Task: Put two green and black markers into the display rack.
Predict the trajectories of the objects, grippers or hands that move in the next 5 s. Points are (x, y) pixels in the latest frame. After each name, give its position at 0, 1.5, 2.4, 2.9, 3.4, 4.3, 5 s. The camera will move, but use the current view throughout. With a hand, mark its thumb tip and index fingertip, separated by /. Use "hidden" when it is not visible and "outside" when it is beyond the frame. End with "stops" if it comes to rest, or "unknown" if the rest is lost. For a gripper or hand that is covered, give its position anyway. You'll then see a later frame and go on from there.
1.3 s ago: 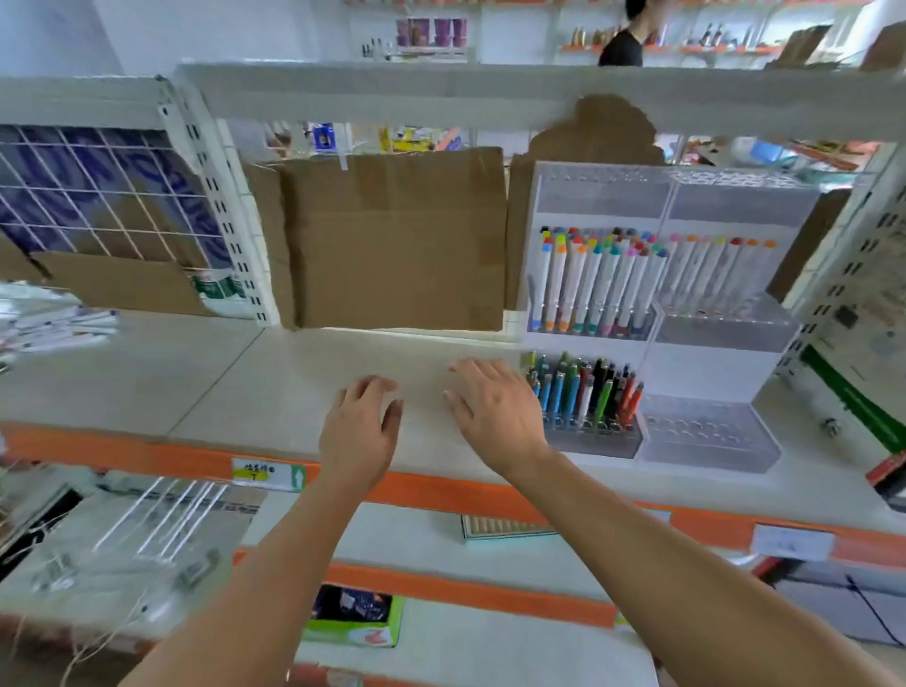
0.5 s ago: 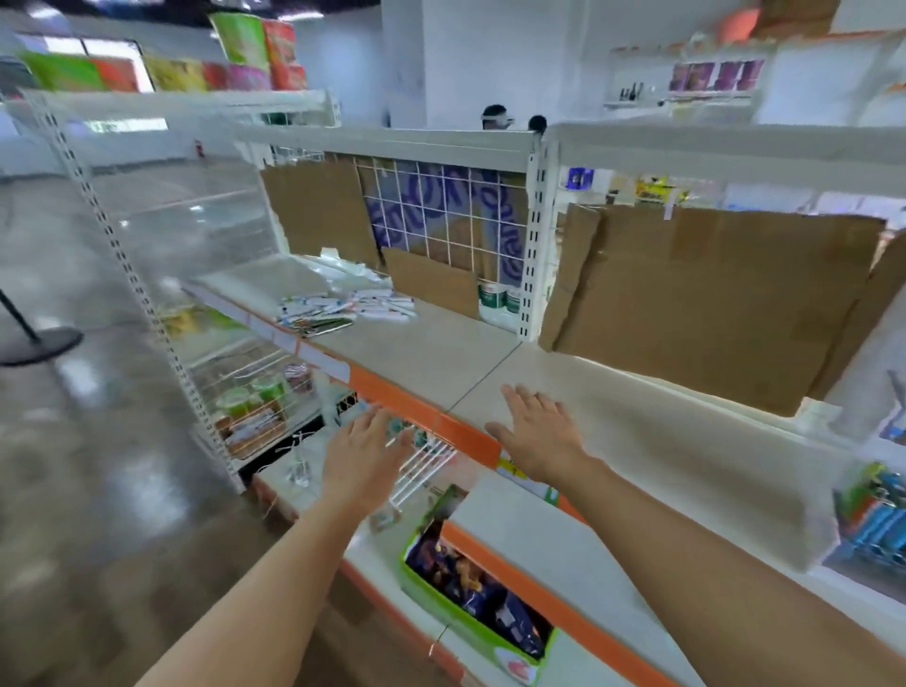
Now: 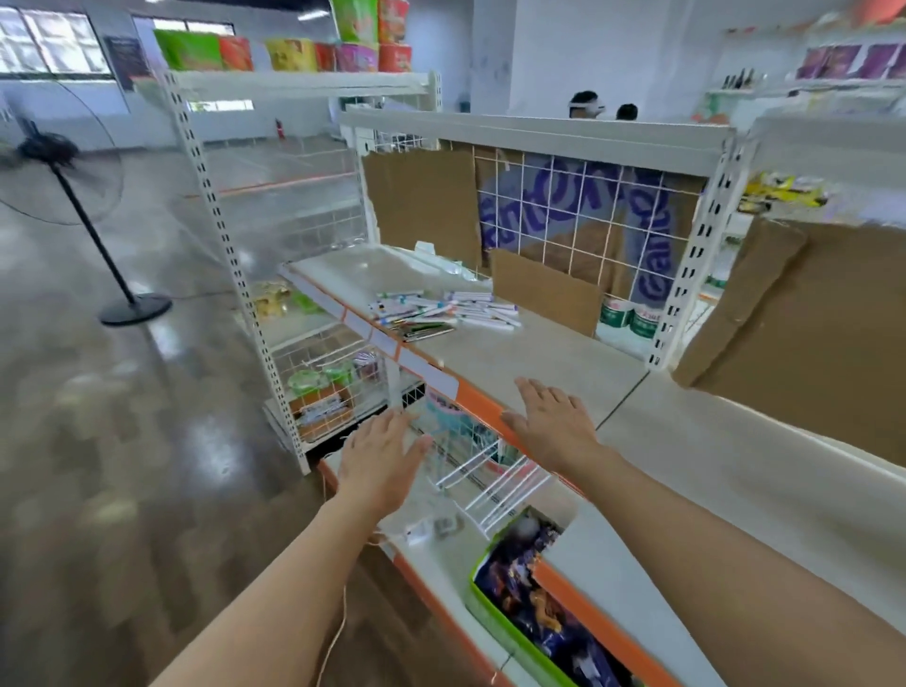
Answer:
silver pen: hidden (427, 330) (439, 306) (451, 296) (485, 296) (637, 383) outside
silver pen: hidden (437, 332) (443, 298) (485, 298) (556, 308) (776, 513) outside
left hand: (426, 433)/(410, 409) (419, 326)/(426, 323) (434, 309)/(434, 316) (453, 301)/(456, 302) (484, 304)/(486, 304) (639, 395)/(646, 390) outside
right hand: (505, 406)/(519, 373) (439, 326)/(438, 319) (443, 308)/(442, 302) (492, 291)/(488, 290) (557, 307)/(555, 305) (773, 514)/(782, 503) outside

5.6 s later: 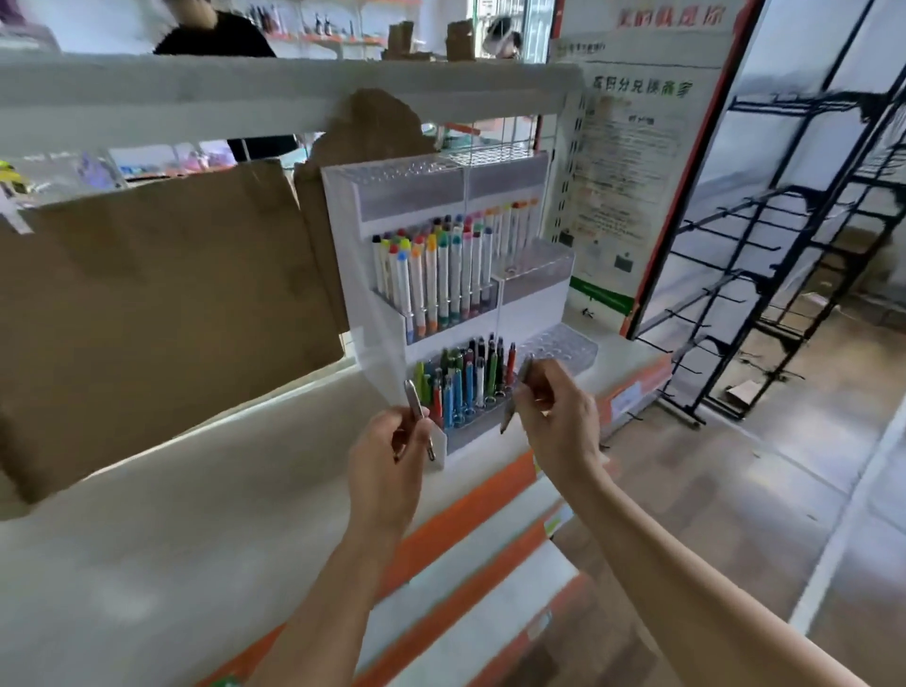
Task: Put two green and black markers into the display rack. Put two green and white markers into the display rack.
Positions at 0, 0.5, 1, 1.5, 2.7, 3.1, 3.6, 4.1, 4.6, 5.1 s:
silver pen: (419, 418) (422, 403) (423, 416) (427, 413) (469, 396) hidden hidden hidden hidden hidden
silver pen: (515, 394) (480, 373) (465, 387) (452, 401) (454, 403) hidden hidden hidden hidden hidden
left hand: (423, 418)/(431, 418) (429, 404)/(433, 397) (427, 418)/(431, 408) (431, 414)/(435, 403) (432, 431)/(387, 420) (399, 466)/(346, 474) outside unknown
right hand: (517, 388)/(521, 392) (475, 370)/(475, 367) (462, 386)/(472, 387) (453, 401)/(460, 405) (467, 390)/(472, 396) (434, 428)/(417, 411) (220, 618)/(178, 551) outside unknown

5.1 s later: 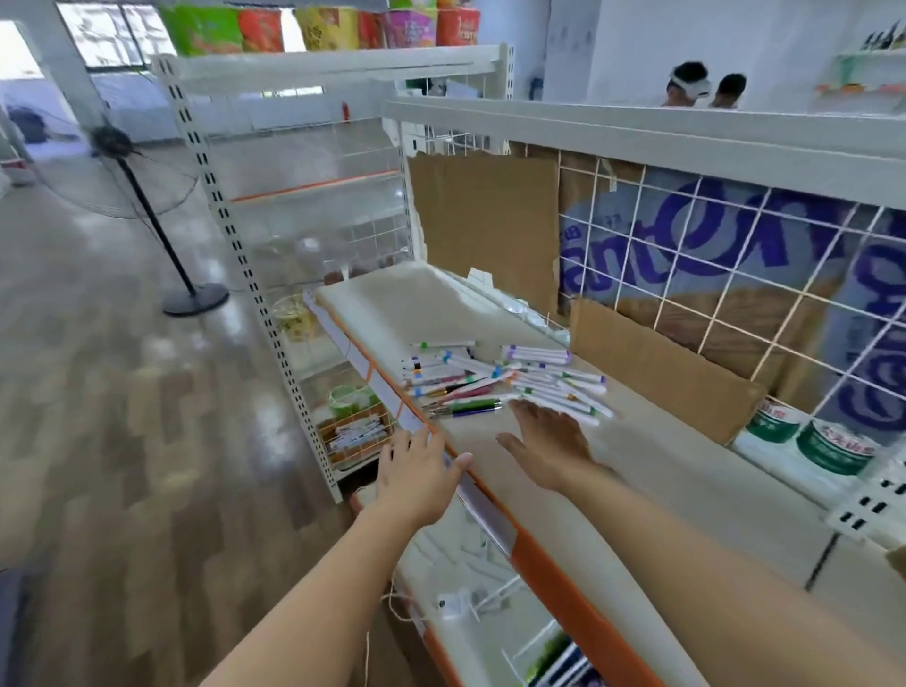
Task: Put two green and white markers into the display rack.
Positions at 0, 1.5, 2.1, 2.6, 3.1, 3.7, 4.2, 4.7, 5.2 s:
green pen: (470, 405) (500, 388) (535, 376) (609, 458) outside hidden hidden hidden hidden
black pen: (471, 412) (505, 387) (627, 424) (799, 607) outside hidden hidden hidden hidden
left hand: (466, 449)/(442, 424) (488, 399)/(492, 397) (531, 392)/(540, 388) (599, 471)/(613, 466) outside unknown
right hand: (496, 429)/(510, 397) (504, 405)/(500, 397) (637, 430)/(632, 413) (790, 603)/(793, 599) outside unknown

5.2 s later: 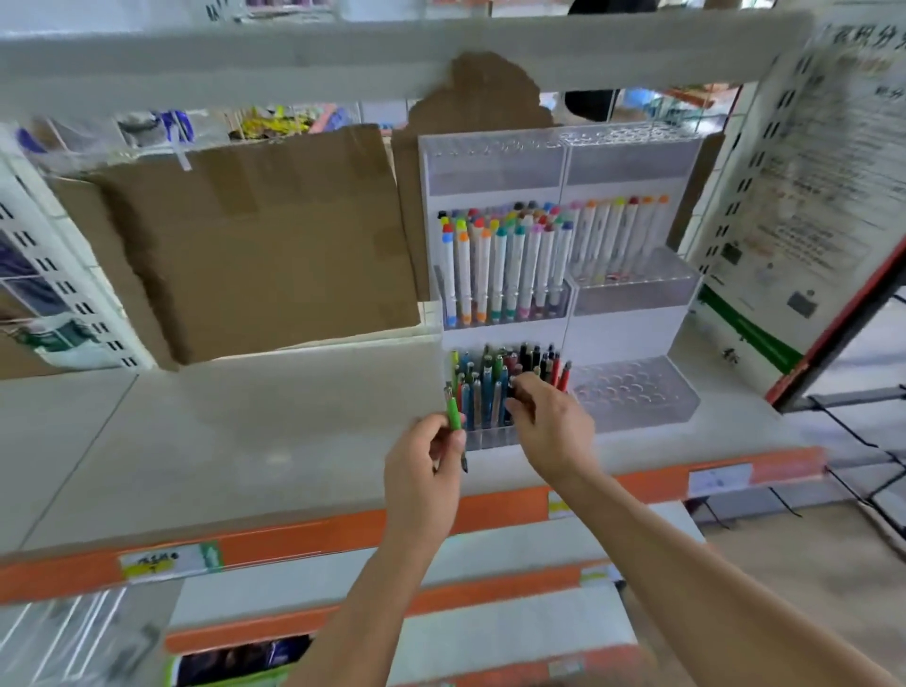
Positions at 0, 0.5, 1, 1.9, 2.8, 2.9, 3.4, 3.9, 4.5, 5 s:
green pen: (456, 426) (498, 423) (532, 390) (523, 402) hidden hidden hidden hidden hidden hidden
left hand: (460, 430)/(466, 422) (499, 422)/(506, 424) (473, 413)/(482, 410) (413, 421)/(422, 417) outside outside outside outside outside outside
right hand: (514, 396)/(519, 405) (498, 393)/(494, 395) (540, 364)/(543, 375) (497, 384)/(499, 366) (23, 580)/(52, 504) outside outside outside outside outside

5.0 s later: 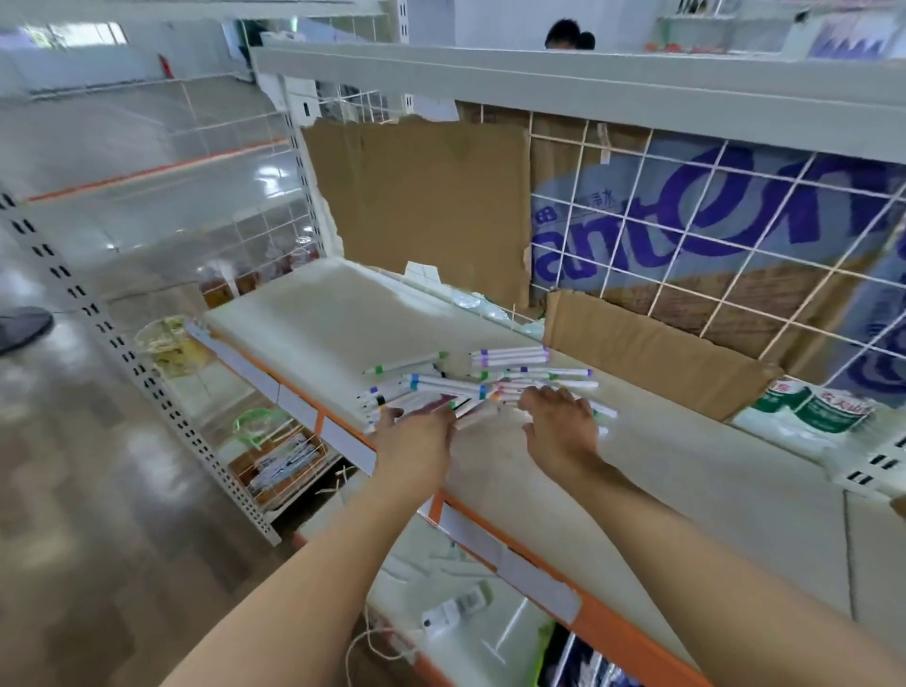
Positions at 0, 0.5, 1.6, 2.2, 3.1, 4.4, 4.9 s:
white marker with green cap: (469, 405) (481, 394) (503, 390) (523, 365) (823, 548) hidden hidden
white marker: hidden hidden (595, 395) (677, 394) outside hidden hidden
left hand: (443, 416)/(451, 419) (459, 405)/(458, 400) (488, 404)/(491, 401) (520, 383)/(525, 388) (803, 570)/(807, 588) unknown
right hand: (529, 416)/(522, 399) (551, 421)/(546, 402) (589, 397)/(584, 392) (670, 396)/(683, 388) outside unknown

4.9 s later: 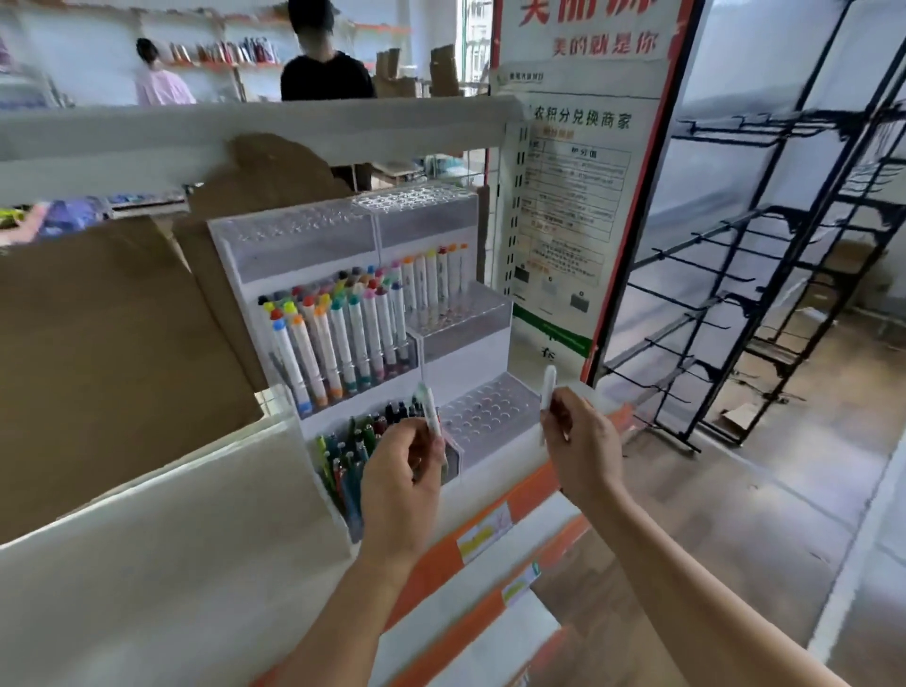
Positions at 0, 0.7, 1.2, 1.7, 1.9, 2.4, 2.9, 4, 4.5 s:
white marker with green cap: (432, 422) (436, 326) (431, 309) (434, 310) (434, 312) (437, 311) (440, 313) (418, 256) (406, 298)
white marker: (546, 401) (519, 258) (480, 237) (478, 238) (476, 249) (471, 268) (476, 274) hidden hidden
left hand: (439, 437)/(440, 443) (448, 335)/(449, 338) (441, 318)/(440, 317) (445, 315)/(440, 316) (446, 318)/(441, 318) (447, 316)/(447, 314) (452, 319)/(452, 320) (415, 321)/(413, 315) (403, 327)/(405, 320)
right hand: (547, 410)/(547, 416) (515, 263)/(519, 264) (480, 239)/(487, 245) (475, 238)/(484, 242) (475, 251)/(480, 254) (476, 266)/(467, 266) (477, 266)/(473, 268) (413, 249)/(421, 249) (405, 296)/(411, 295)

